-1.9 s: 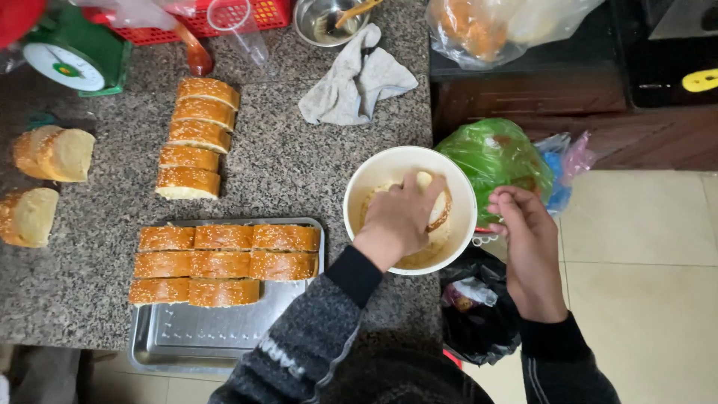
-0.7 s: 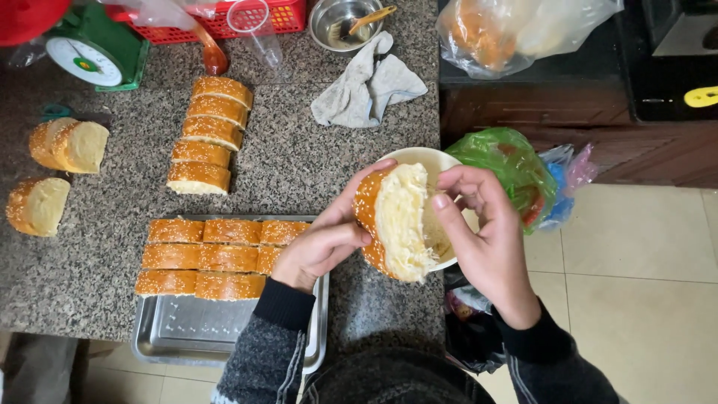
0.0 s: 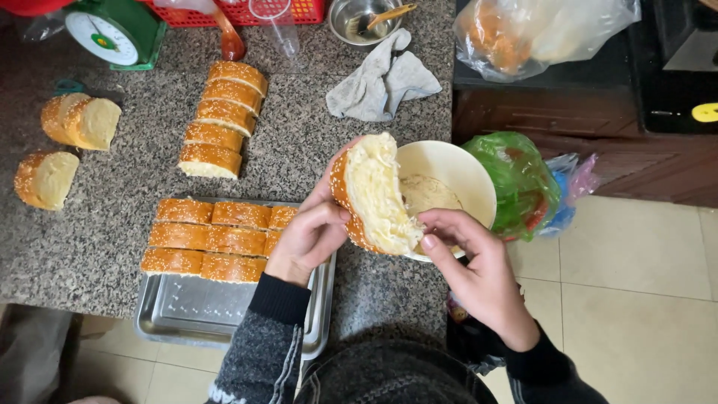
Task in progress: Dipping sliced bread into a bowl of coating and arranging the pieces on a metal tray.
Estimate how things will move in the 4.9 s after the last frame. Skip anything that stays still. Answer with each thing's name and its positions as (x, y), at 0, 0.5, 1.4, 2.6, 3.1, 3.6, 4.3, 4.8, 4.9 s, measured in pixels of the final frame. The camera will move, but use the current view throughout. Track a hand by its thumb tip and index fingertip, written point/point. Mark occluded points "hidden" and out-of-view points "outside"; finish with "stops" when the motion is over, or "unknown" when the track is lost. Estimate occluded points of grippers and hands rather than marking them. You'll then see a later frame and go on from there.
sesame bread slice: (376, 195) (300, 217) (302, 283) (297, 277) stops
sesame bread slice: (46, 180) (46, 180) (46, 180) (46, 180) (46, 180) (46, 180) (32, 162) (39, 195) (106, 217)
left hand: (344, 215)/(359, 141) (278, 251)/(257, 186) (272, 304)/(268, 276) (257, 303)/(263, 281) (132, 246)/(142, 231) (16, 202)/(44, 208) (26, 161)/outside outside (46, 211)/(56, 194)
right hand: (426, 240)/(419, 215) (371, 265)/(367, 227) (324, 299)/(328, 297) (319, 284)/(338, 279) (306, 240)/(313, 235) (237, 224)/(241, 219) (256, 237)/(259, 228) (203, 241)/(204, 225) (201, 263)/(208, 208)

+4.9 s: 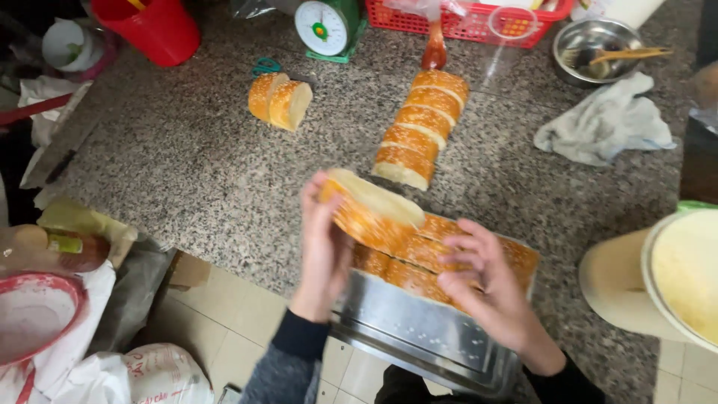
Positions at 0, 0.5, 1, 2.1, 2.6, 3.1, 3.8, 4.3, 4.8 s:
sesame bread slice: (371, 211) (608, 296) outside (705, 281) outside outside outside outside outside
white plastic tub of coating: (660, 276) (660, 276) (660, 276) (660, 276) (660, 276) (660, 276) (660, 276) (660, 276) (683, 282)
left hand: (342, 195)/(328, 176) (640, 346)/(569, 237) outside (704, 331)/outside outside outside outside outside outside
right hand: (446, 281)/(460, 225) (624, 353)/(641, 280) outside outside outside outside outside outside outside

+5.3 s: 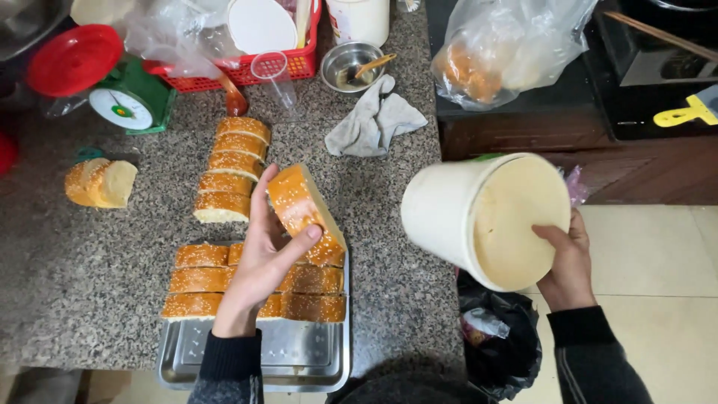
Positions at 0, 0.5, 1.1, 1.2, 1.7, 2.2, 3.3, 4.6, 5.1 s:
sesame bread slice: (306, 213) (318, 210) (448, 208) (442, 213) (440, 220) (444, 213) (393, 222) (331, 262) (191, 354)
white plastic tub of coating: (489, 220) (451, 220) (429, 227) stops
left hand: (319, 232)/(278, 166) (331, 234)/(291, 158) (446, 245)/(458, 189) (436, 249)/(451, 199) (436, 251)/(445, 212) (435, 249)/(449, 203) (366, 239)/(373, 177) (311, 289)/(303, 221) (177, 374)/(155, 352)
right hand: (536, 231)/(551, 209) (496, 224)/(511, 221) (482, 207)/(478, 229) (499, 204)/(487, 228) (510, 213)/(496, 230) (517, 207)/(507, 221) (460, 218)/(455, 209) (385, 257)/(390, 241) (238, 361)/(241, 350)

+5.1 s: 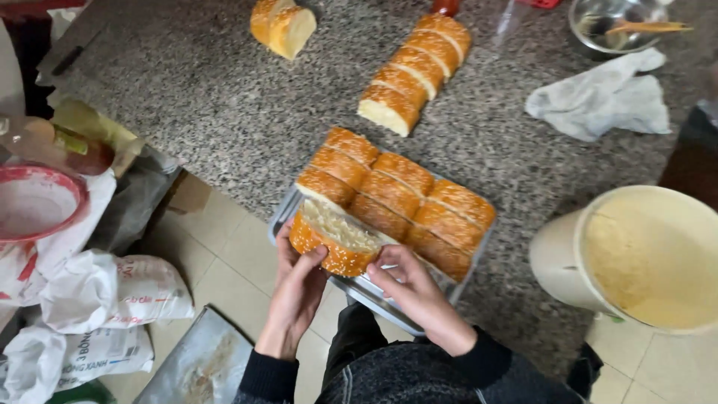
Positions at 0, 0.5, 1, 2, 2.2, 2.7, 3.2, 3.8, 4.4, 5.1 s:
sesame bread slice: (334, 238) (307, 209) (314, 208) stops
sesame bread slice: (388, 110) (388, 110) (388, 110) (388, 110) (396, 107) (384, 95) (368, 240) (370, 244) (367, 238) (367, 238)
left hand: (324, 251)/(303, 218) (285, 206)/(281, 198) (286, 208)/(289, 197) (355, 96)/(350, 88) (383, 96)/(375, 97) (369, 85)/(369, 90) (328, 237)/(336, 216) (346, 249)/(345, 223) (338, 128)/(339, 117) (394, 77)/(393, 79)
right hand: (372, 269)/(373, 260) (333, 217)/(342, 226) (336, 210)/(353, 224) (419, 93)/(432, 106) (420, 98)/(443, 110) (392, 87)/(426, 96) (393, 266)/(411, 263) (389, 256)/(408, 263) (401, 228)/(409, 238) (417, 81)/(438, 97)

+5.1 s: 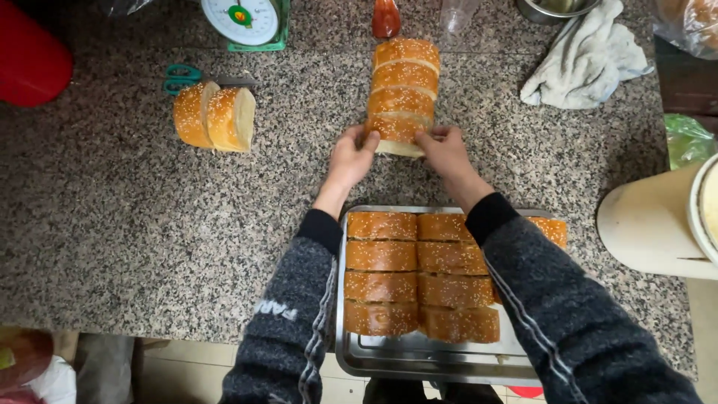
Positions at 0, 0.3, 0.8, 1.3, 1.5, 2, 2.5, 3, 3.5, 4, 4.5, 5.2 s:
sesame bread slice: (398, 134) (416, 140) (567, 336) (538, 334) (546, 336) (535, 332) (528, 328) stops
sesame bread slice: (402, 103) (402, 103) (402, 103) (402, 103) (402, 103) (402, 103) (402, 103) (400, 109) (404, 118) (385, 343) (381, 358) (379, 350)
left hand: (382, 133)/(373, 132) (398, 147)/(385, 142) (555, 374)/(523, 327) (558, 382)/(513, 337) (567, 385)/(521, 339) (554, 379)/(515, 338) (415, 205)/(394, 189) (393, 107)/(377, 104) (385, 116)/(375, 113) (352, 373)/(338, 334) (359, 371)/(344, 348) (348, 359)/(335, 337)
right hand: (413, 130)/(434, 133) (443, 136)/(464, 128) (611, 346)/(609, 317) (556, 333)/(562, 317) (564, 344)/(569, 327) (555, 340)/(559, 324) (583, 225)/(579, 217) (434, 108)/(438, 114) (443, 112)/(435, 123) (442, 357)/(425, 326) (420, 377)/(412, 344) outside/(421, 366)

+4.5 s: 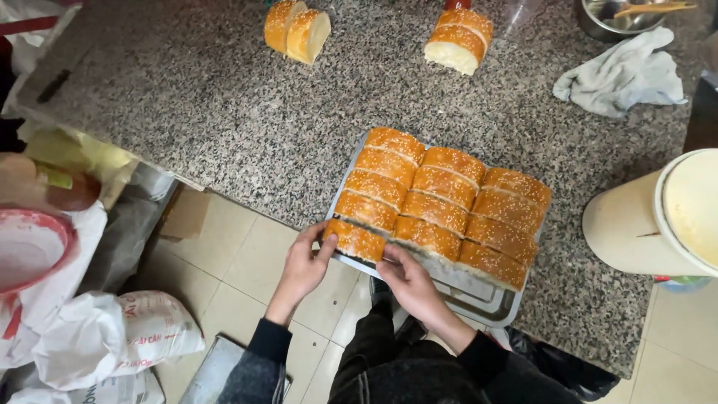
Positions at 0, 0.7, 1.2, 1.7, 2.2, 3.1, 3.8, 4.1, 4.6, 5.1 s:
sesame bread slice: (454, 48) (454, 48) (454, 48) (457, 46) (445, 72) (397, 196) stops
sesame bread slice: (307, 36) (307, 36) (307, 36) (307, 36) (307, 36) (307, 36) (307, 36) (310, 35) (315, 19) (389, 49)
left hand: (335, 234)/(330, 222) (330, 222)/(326, 213) (401, 65)/(391, 65) (449, 33)/(439, 40) (441, 40)/(443, 44) (393, 169)/(414, 165) (310, 75)/(309, 69) (294, 38)/(301, 57) (319, 16)/(290, 38) (377, 43)/(355, 16)
right hand: (381, 264)/(385, 246) (388, 276)/(385, 256) (488, 73)/(488, 86) (478, 26)/(484, 43) (453, 64)/(459, 88) (387, 235)/(392, 226) (470, 147)/(458, 153) (465, 128)/(450, 131) (474, 149)/(462, 149) (483, 135)/(474, 133)

